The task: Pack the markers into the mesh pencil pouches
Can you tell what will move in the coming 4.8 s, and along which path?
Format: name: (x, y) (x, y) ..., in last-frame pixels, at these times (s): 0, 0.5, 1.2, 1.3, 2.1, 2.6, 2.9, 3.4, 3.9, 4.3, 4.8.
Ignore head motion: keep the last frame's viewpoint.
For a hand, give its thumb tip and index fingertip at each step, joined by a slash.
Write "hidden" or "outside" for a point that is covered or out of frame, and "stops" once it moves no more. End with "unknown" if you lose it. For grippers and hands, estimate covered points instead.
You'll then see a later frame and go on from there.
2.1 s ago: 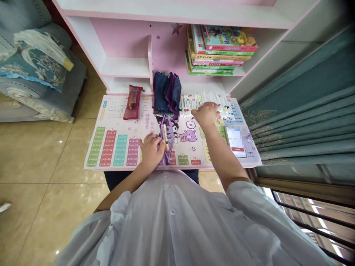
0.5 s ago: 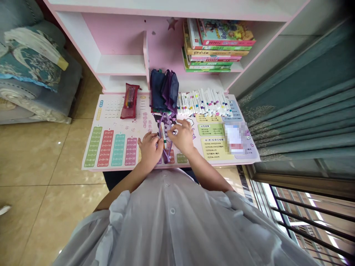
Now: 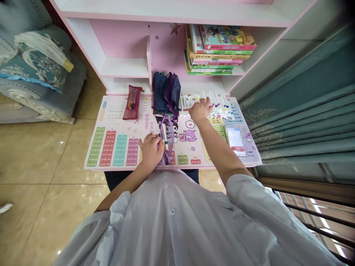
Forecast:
white marker with pale green band: hidden hidden (177, 120) (171, 126) (165, 133) hidden hidden hidden hidden hidden hidden
white marker with pale band: hidden hidden hidden hidden hidden hidden hidden hidden (178, 118) (168, 132) (165, 133)
right hand: (190, 107)/(192, 107) (184, 107)/(192, 107) (181, 131)/(181, 134) (175, 137)/(176, 140) (164, 140)/(167, 144) (184, 118)/(183, 117) (188, 110)/(190, 109) (187, 109)/(193, 106) (182, 128)/(183, 131) (172, 140)/(172, 143) (166, 140)/(169, 143)

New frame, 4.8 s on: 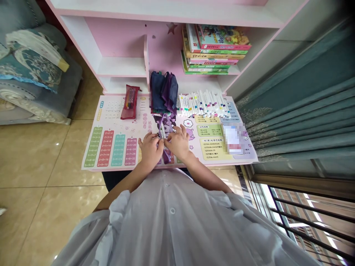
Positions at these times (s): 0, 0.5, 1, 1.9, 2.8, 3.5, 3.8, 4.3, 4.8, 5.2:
white marker: hidden hidden hidden (182, 104) (166, 133) (166, 134) hidden hidden hidden hidden
left hand: (161, 140)/(161, 145) (161, 140)/(161, 146) (160, 140)/(161, 146) (160, 140)/(159, 144) (158, 136)/(159, 138) (154, 137)/(157, 139) (153, 133)/(154, 134) stops
right hand: (164, 139)/(167, 141) (181, 117)/(179, 118) (181, 108)/(184, 107) (186, 110)/(186, 111) (167, 137)/(169, 140) (173, 137)/(169, 136) (173, 141)/(170, 139) (181, 111)/(182, 111) (180, 109)/(184, 106) (185, 109)/(186, 109)

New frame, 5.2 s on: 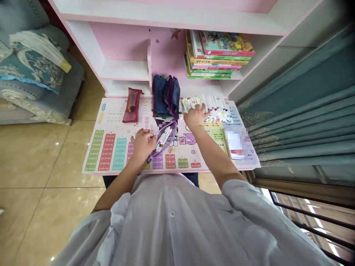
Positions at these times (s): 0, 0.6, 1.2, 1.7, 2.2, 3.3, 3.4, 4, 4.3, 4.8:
purple mesh pencil pouch: (164, 140) (163, 140) (165, 144) (170, 143) stops
white marker with peach band: (184, 108) (179, 122) (170, 137) (169, 137) hidden hidden hidden hidden hidden hidden
white marker: hidden hidden hidden hidden hidden (180, 126) (175, 133) (169, 137) (170, 139) hidden
left hand: (155, 137)/(156, 139) (155, 137)/(156, 140) (160, 141)/(162, 145) (164, 140)/(162, 147) stops
right hand: (187, 114)/(188, 113) (182, 134)/(183, 139) (173, 140)/(173, 143) (169, 142)/(172, 144) (184, 123)/(184, 125) (184, 136)/(184, 140) (180, 142)/(181, 145) (170, 145)/(172, 148) (175, 137)/(175, 139) (184, 112)/(188, 110)

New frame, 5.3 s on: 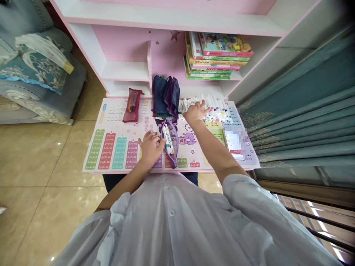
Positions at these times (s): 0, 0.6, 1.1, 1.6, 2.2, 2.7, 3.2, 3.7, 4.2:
white marker with yellow band: hidden hidden hidden hidden hidden (178, 118) (167, 136) stops
right hand: (184, 112)/(190, 109) (176, 144)/(178, 147) (171, 145)/(172, 147) (188, 116)/(189, 115) (184, 112)/(190, 109) (181, 130)/(182, 132) (170, 146)/(171, 147) (173, 140)/(173, 141) (184, 116)/(187, 114)

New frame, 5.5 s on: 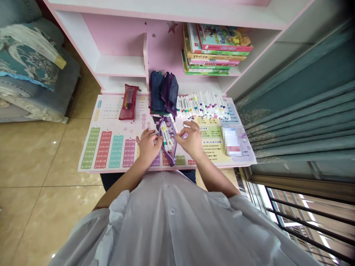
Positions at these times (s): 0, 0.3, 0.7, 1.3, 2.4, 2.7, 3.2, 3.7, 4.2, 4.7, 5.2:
white marker: (173, 126) (167, 133) (166, 134) (167, 134) hidden hidden hidden hidden hidden hidden hidden
right hand: (178, 135)/(179, 138) (171, 143)/(172, 145) (169, 139)/(171, 140) (200, 109)/(201, 106) (172, 142)/(174, 145) (168, 140)/(170, 143) (182, 122)/(181, 123) (197, 108)/(198, 107) (193, 105)/(199, 104) (193, 103)/(199, 104) (193, 113)/(195, 113)

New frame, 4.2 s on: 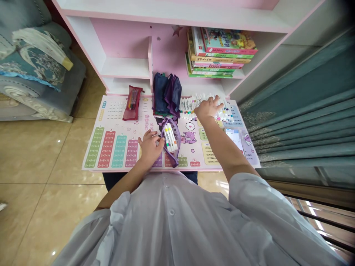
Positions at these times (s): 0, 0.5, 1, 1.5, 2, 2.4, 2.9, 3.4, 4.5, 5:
white marker with colored band: hidden hidden (196, 110) (173, 136) (172, 136) (172, 137) (172, 137) (172, 137) hidden hidden
right hand: (196, 107)/(202, 106) (196, 105)/(203, 106) (196, 115)/(198, 115) (178, 146)/(180, 148) (173, 145)/(175, 147) (189, 121)/(188, 120) (191, 114)/(194, 111) (188, 112)/(190, 111) (174, 142)/(176, 145) (168, 123)/(163, 121)

